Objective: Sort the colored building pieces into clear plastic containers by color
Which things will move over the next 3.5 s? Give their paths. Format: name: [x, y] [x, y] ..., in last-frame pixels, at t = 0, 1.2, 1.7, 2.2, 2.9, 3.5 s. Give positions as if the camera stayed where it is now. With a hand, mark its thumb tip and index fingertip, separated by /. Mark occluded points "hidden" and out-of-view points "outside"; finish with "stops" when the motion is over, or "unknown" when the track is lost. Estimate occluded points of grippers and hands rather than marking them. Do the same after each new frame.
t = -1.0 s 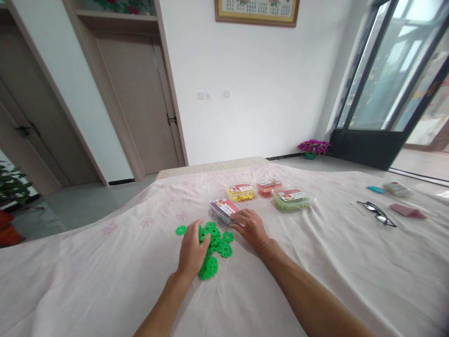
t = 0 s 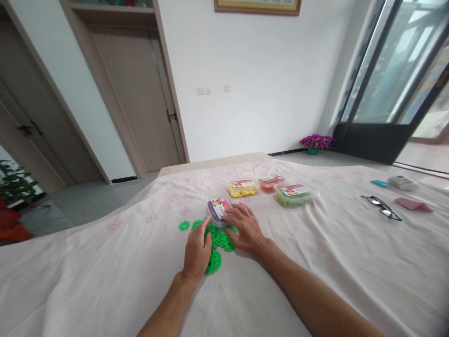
clear plastic container for purple pieces: [220, 211] [210, 216] [209, 218] [212, 229] [201, 217] [209, 215]
pile of purple building pieces: [220, 214] [208, 220] [208, 221] [211, 225] [199, 218] [230, 243]
right hand: [227, 230]/[221, 219] [218, 226]/[213, 226] [217, 230]/[213, 230] [240, 207]/[236, 208] [248, 202]/[243, 206] [248, 203]/[243, 206]

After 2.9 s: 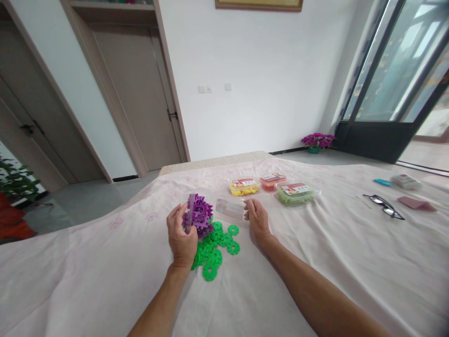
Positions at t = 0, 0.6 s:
pile of purple building pieces: [200, 216] [231, 241]
left hand: [188, 226]/[187, 204] [189, 229]/[200, 210]

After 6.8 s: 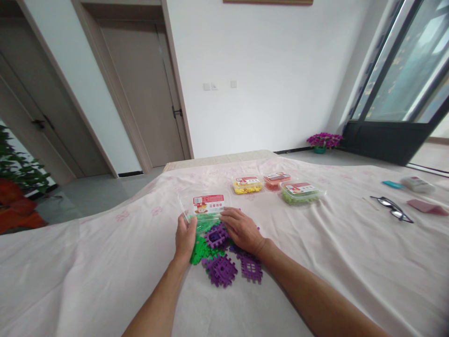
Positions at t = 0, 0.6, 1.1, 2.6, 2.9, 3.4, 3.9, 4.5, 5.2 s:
clear plastic container for purple pieces: [205, 212] [205, 214] [211, 221] [226, 218] [225, 215] [177, 210] [162, 217] [141, 226] [104, 237]
right hand: [227, 225]/[218, 220] [233, 217]/[227, 207] [226, 230]/[223, 207] [234, 204]/[236, 193] [242, 196]/[236, 194] [243, 201]/[238, 201] [246, 208]/[241, 206] [247, 211]/[241, 208] [247, 212]/[240, 209]

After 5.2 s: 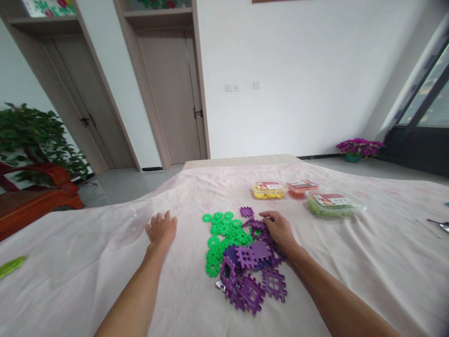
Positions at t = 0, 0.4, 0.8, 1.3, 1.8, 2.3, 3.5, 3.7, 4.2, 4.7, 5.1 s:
clear plastic container for lime pieces: [333, 205] [333, 205] [333, 205] [333, 205] [333, 205] [336, 204] [240, 214] [242, 213] [244, 213] stops
pile of purple building pieces: [253, 263] [253, 263] [253, 263] [264, 259] [260, 252] [255, 269] stops
pile of lime building pieces: [333, 209] [333, 209] [333, 209] [333, 209] [333, 209] [342, 207] [236, 220] [238, 218] [240, 219] [241, 221] [244, 222]
pile of green round pieces: [223, 236] [223, 236] [233, 237] [233, 233] [230, 235] [235, 237] [226, 248] stops
left hand: [174, 217]/[169, 212] [188, 219]/[180, 215] [228, 227]/[228, 220] [257, 260]/[257, 240] [234, 232]/[232, 221] [234, 231]/[232, 222] [241, 233]/[223, 204] [242, 231]/[225, 206] [242, 234]/[230, 208] [239, 231]/[231, 219] [238, 233]/[238, 220]
right hand: [267, 220]/[260, 215] [277, 216]/[271, 208] [274, 215]/[269, 209] [274, 213]/[269, 204] [283, 200]/[279, 187] [313, 205]/[309, 197] [239, 231]/[234, 223] [240, 229]/[234, 225] [243, 225]/[237, 225] [244, 223]/[238, 223] [247, 220]/[241, 221]

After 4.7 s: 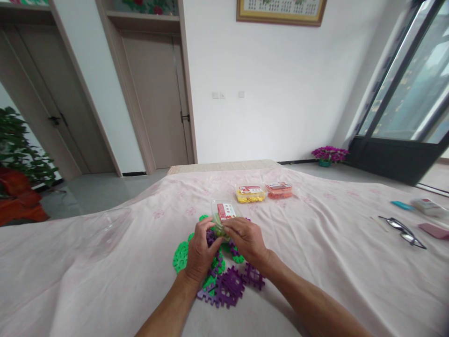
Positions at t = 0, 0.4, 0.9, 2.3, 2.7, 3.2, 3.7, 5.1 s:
clear plastic container for lime pieces: [225, 218] [226, 218] [225, 219] [211, 223] [211, 229] [214, 232] [217, 233] [220, 228]
pile of lime building pieces: [221, 226] [223, 227] [223, 228] [211, 228] [210, 233] [213, 234] [216, 235] [220, 227]
left hand: [221, 235]/[214, 224] [220, 238]/[220, 224] [220, 238]/[218, 228] [208, 229]/[198, 215] [190, 220]/[189, 208] [212, 225]/[194, 209] [217, 231]/[201, 211] [212, 237]/[215, 230]
right hand: [226, 228]/[220, 228] [228, 225]/[222, 226] [228, 225]/[222, 227] [241, 215]/[238, 203] [234, 225]/[230, 221] [229, 227]/[224, 228] [229, 226]/[225, 230] [238, 216]/[233, 216]

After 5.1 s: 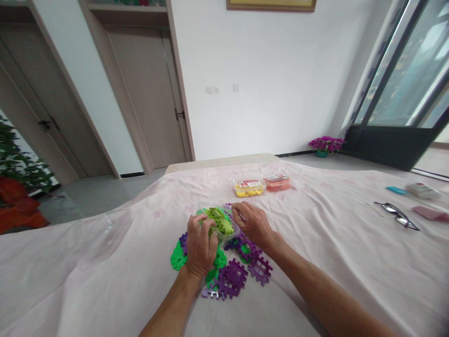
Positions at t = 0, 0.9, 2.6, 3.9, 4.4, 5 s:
pile of lime building pieces: [219, 222] [215, 223] [226, 232] [226, 232] [222, 234] [215, 230]
pile of green round pieces: [194, 256] [194, 256] [194, 256] [194, 256] [194, 256] [215, 227]
left hand: [212, 232]/[214, 225] [202, 218]/[188, 204] unknown
right hand: [236, 210]/[232, 210] [236, 214]/[234, 207] [240, 200]/[232, 201] [239, 216]/[235, 211] [232, 245]/[225, 221] [240, 209]/[232, 204]

